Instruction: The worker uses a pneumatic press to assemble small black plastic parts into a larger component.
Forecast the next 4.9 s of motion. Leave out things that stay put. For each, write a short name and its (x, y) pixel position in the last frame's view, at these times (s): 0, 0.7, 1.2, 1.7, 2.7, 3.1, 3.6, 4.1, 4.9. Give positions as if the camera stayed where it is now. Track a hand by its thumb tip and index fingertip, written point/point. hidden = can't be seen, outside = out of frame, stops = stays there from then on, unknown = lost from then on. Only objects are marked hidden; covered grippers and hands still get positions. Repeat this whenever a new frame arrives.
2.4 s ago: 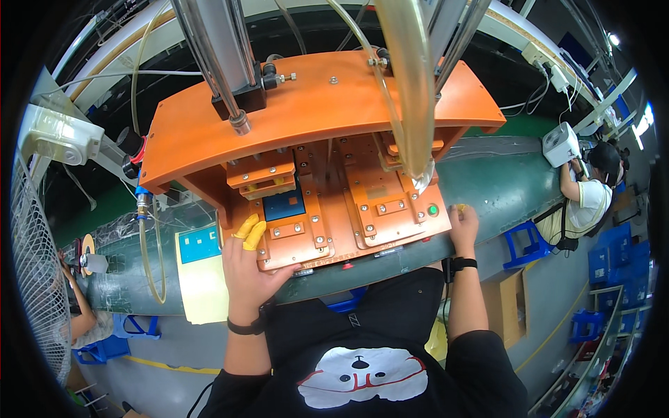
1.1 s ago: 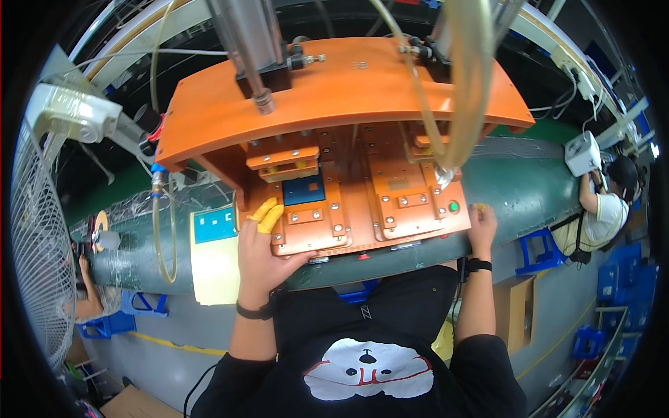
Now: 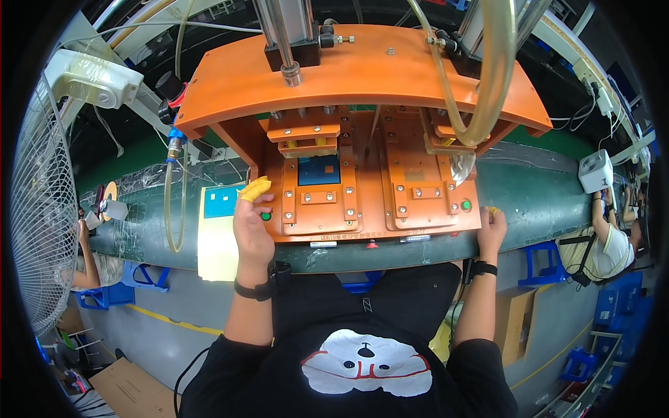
left hand: (246, 213)/(264, 183) (261, 209)/(270, 188) (278, 211)/(275, 191) (303, 225)/(287, 188) (296, 223)/(288, 190) (301, 223)/(289, 191) (296, 223)/(288, 190) stops
right hand: (485, 209)/(487, 213) (487, 210)/(487, 215) (483, 210)/(485, 214) (483, 209)/(484, 212) (463, 216)/(466, 222) stops

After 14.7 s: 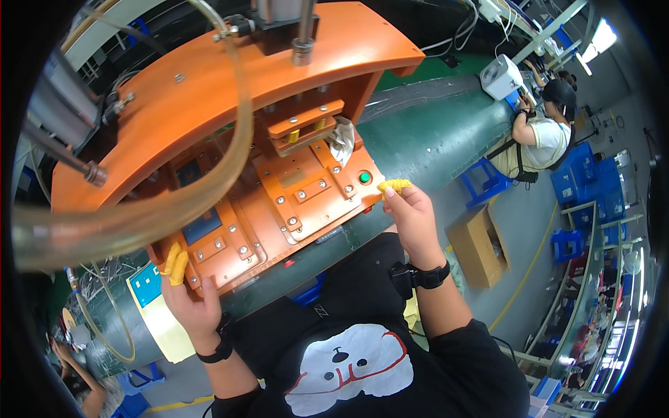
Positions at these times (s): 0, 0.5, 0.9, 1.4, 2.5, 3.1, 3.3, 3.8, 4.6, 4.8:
crumpled white cloth: (342, 139) (342, 139) (342, 139) (342, 139) hidden hidden hidden (405, 115) (340, 139) (337, 135)
left hand: (203, 279)/(185, 255) (188, 285)/(170, 261) (184, 290)/(160, 269) (171, 295)/(145, 274) (177, 288)/(156, 266) (189, 289)/(166, 268) (192, 291)/(169, 269) (192, 278)/(171, 254) (202, 275)/(185, 256) (201, 275)/(184, 255)
right hand: (386, 189)/(380, 186) (414, 195)/(412, 189) (386, 189)/(396, 191) (387, 190)/(397, 194) (385, 183)/(393, 185) (293, 110)/(285, 98) (273, 111)/(264, 99) (409, 116)/(400, 107) (353, 152)/(361, 140) (350, 162)/(346, 151)

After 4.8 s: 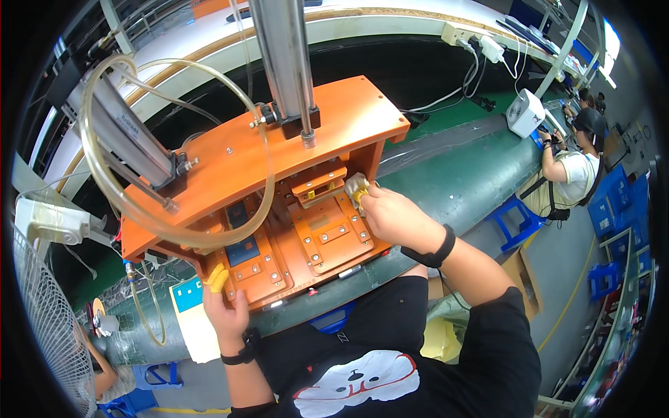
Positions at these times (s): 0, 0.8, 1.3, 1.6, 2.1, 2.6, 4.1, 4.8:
black plastic frame part: (416, 118) (398, 127) (404, 134) (457, 196) (277, 324) (236, 264) (245, 258) (258, 260)
left hand: (238, 293)/(226, 275) (229, 303)/(209, 281) (232, 302)/(213, 280) (238, 295)/(221, 273) (251, 294)/(232, 270) (242, 290)/(226, 270) (233, 293)/(216, 274) (247, 317)/(231, 297)
right hand: (370, 211)/(366, 202) (410, 142)/(407, 128) (410, 141)/(411, 134) (482, 185)/(473, 188) (364, 362)/(358, 346) (264, 297)/(267, 294) (262, 298)/(252, 267) (296, 350)/(293, 339)

